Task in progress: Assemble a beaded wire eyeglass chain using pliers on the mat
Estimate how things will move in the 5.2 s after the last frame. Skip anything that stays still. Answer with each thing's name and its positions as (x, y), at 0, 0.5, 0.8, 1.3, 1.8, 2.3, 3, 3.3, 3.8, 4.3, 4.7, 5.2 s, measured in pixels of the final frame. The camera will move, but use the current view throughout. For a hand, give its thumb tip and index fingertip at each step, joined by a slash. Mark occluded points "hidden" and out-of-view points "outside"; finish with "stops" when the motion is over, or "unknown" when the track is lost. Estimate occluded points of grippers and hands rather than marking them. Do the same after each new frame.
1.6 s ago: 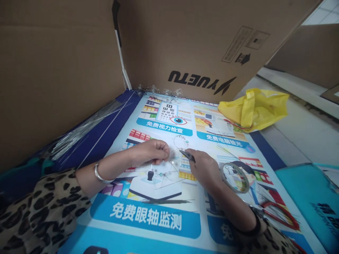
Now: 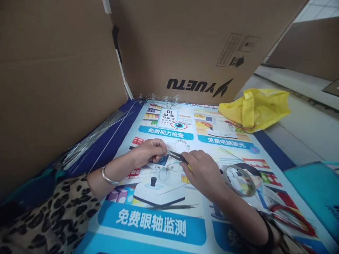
yellow-handled pliers: (182, 159) (185, 159) (188, 156) (189, 155) (187, 156) (186, 162) (184, 161) stops
beaded wire piece: (166, 164) (169, 169) (172, 172) (172, 173) (171, 172) stops
left hand: (168, 152)/(165, 152) (172, 158)/(170, 158) (174, 164)/(172, 165) (175, 164)/(171, 166) (173, 165)/(170, 166) (170, 159)/(167, 161) (171, 159)/(167, 162) (172, 157)/(167, 162) (172, 157)/(167, 161) (171, 158)/(167, 162) (171, 158)/(166, 161) (169, 161)/(167, 163)
right hand: (183, 163)/(182, 158) (182, 161)/(180, 157) (183, 158)/(184, 161) (183, 158)/(183, 159) (183, 159)/(181, 156) (188, 164)/(186, 162) stops

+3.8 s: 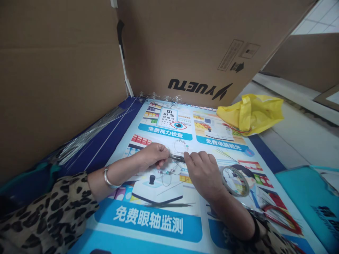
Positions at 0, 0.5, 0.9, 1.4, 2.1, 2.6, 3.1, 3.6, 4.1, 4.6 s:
left hand: (172, 156)/(167, 160) (170, 157)/(166, 161) (171, 157)/(166, 159) (169, 160)/(167, 162) (169, 161)/(167, 163) (170, 158)/(167, 160) (171, 158)/(168, 160) (171, 158)/(168, 160) (172, 148)/(172, 153) (172, 146)/(172, 154)
right hand: (190, 161)/(185, 154) (189, 161)/(185, 158) (190, 161)/(185, 158) (187, 162)/(184, 158) (186, 164)/(183, 160) (187, 162)/(184, 157) (188, 162)/(185, 158) (188, 162)/(185, 160) (186, 163)/(185, 163) (184, 163)/(184, 165)

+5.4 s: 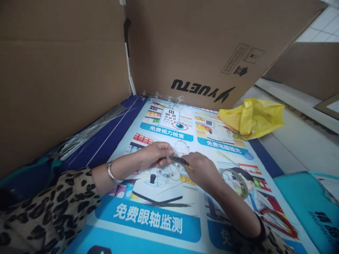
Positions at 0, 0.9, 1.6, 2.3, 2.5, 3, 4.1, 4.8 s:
yellow-handled pliers: (183, 162) (182, 163) (180, 163) (193, 158) (191, 161) (191, 159) (186, 160) (187, 161)
beaded wire piece: (169, 170) (169, 170) (169, 171) (170, 168) (170, 168) (170, 159) (172, 164) (173, 165)
left hand: (176, 151)/(172, 156) (176, 153)/(172, 157) (176, 153)/(172, 157) (175, 150)/(171, 155) (175, 150)/(171, 155) (169, 139)/(170, 143) (177, 156)/(176, 154) (176, 153)/(171, 156)
right hand: (184, 164)/(183, 165) (183, 165)/(183, 167) (188, 166)/(186, 168) (198, 158)/(196, 159) (195, 160)/(193, 162) (194, 161)/(194, 163) (186, 161)/(186, 163) (187, 162)/(186, 165)

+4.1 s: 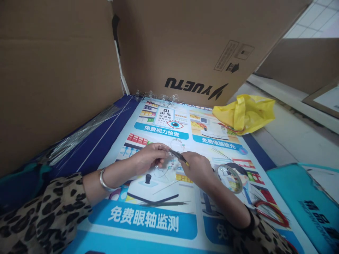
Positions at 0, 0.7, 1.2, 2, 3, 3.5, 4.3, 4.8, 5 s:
yellow-handled pliers: (182, 158) (182, 159) (182, 158) (183, 159) (180, 160) (177, 160) (174, 161) (178, 158) (178, 158)
beaded wire piece: (167, 163) (168, 164) (169, 165) (169, 167) (168, 168) (167, 170) (164, 172) (166, 168) (167, 169)
right hand: (182, 159)/(182, 162) (182, 160)/(182, 163) (176, 161)/(174, 161) (181, 162)/(183, 163) (180, 161)/(179, 162) (178, 163)/(177, 163) (175, 163)/(172, 165) (168, 165)/(170, 157) (168, 167)/(169, 162)

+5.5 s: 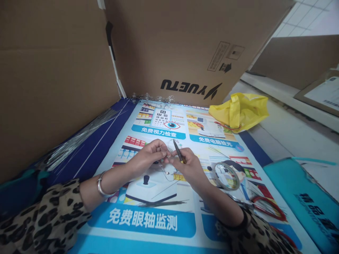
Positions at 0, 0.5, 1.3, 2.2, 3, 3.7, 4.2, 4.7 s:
left hand: (169, 153)/(166, 152) (167, 147)/(169, 149) (164, 152)/(166, 156) (164, 149)/(164, 155) (161, 150)/(164, 154) (162, 151)/(165, 155) (161, 149)/(163, 152) (159, 143)/(161, 148)

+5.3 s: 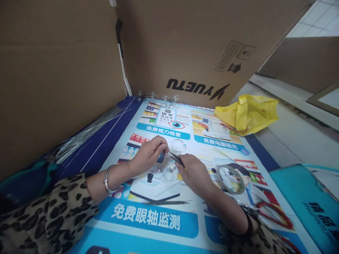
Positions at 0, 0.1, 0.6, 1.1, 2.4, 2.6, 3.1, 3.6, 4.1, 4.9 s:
beaded wire piece: (167, 164) (167, 164) (167, 165) (167, 165) (166, 166) (166, 166) (168, 162) (165, 165) (161, 167) (159, 167)
right hand: (178, 163)/(177, 162) (178, 163)/(177, 163) (178, 163)/(178, 164) (176, 163)/(178, 165) (177, 164)/(179, 166) (177, 165)/(178, 166) (177, 163)/(176, 163) (176, 164)/(173, 159) (174, 166)/(174, 164) (175, 168)/(177, 170)

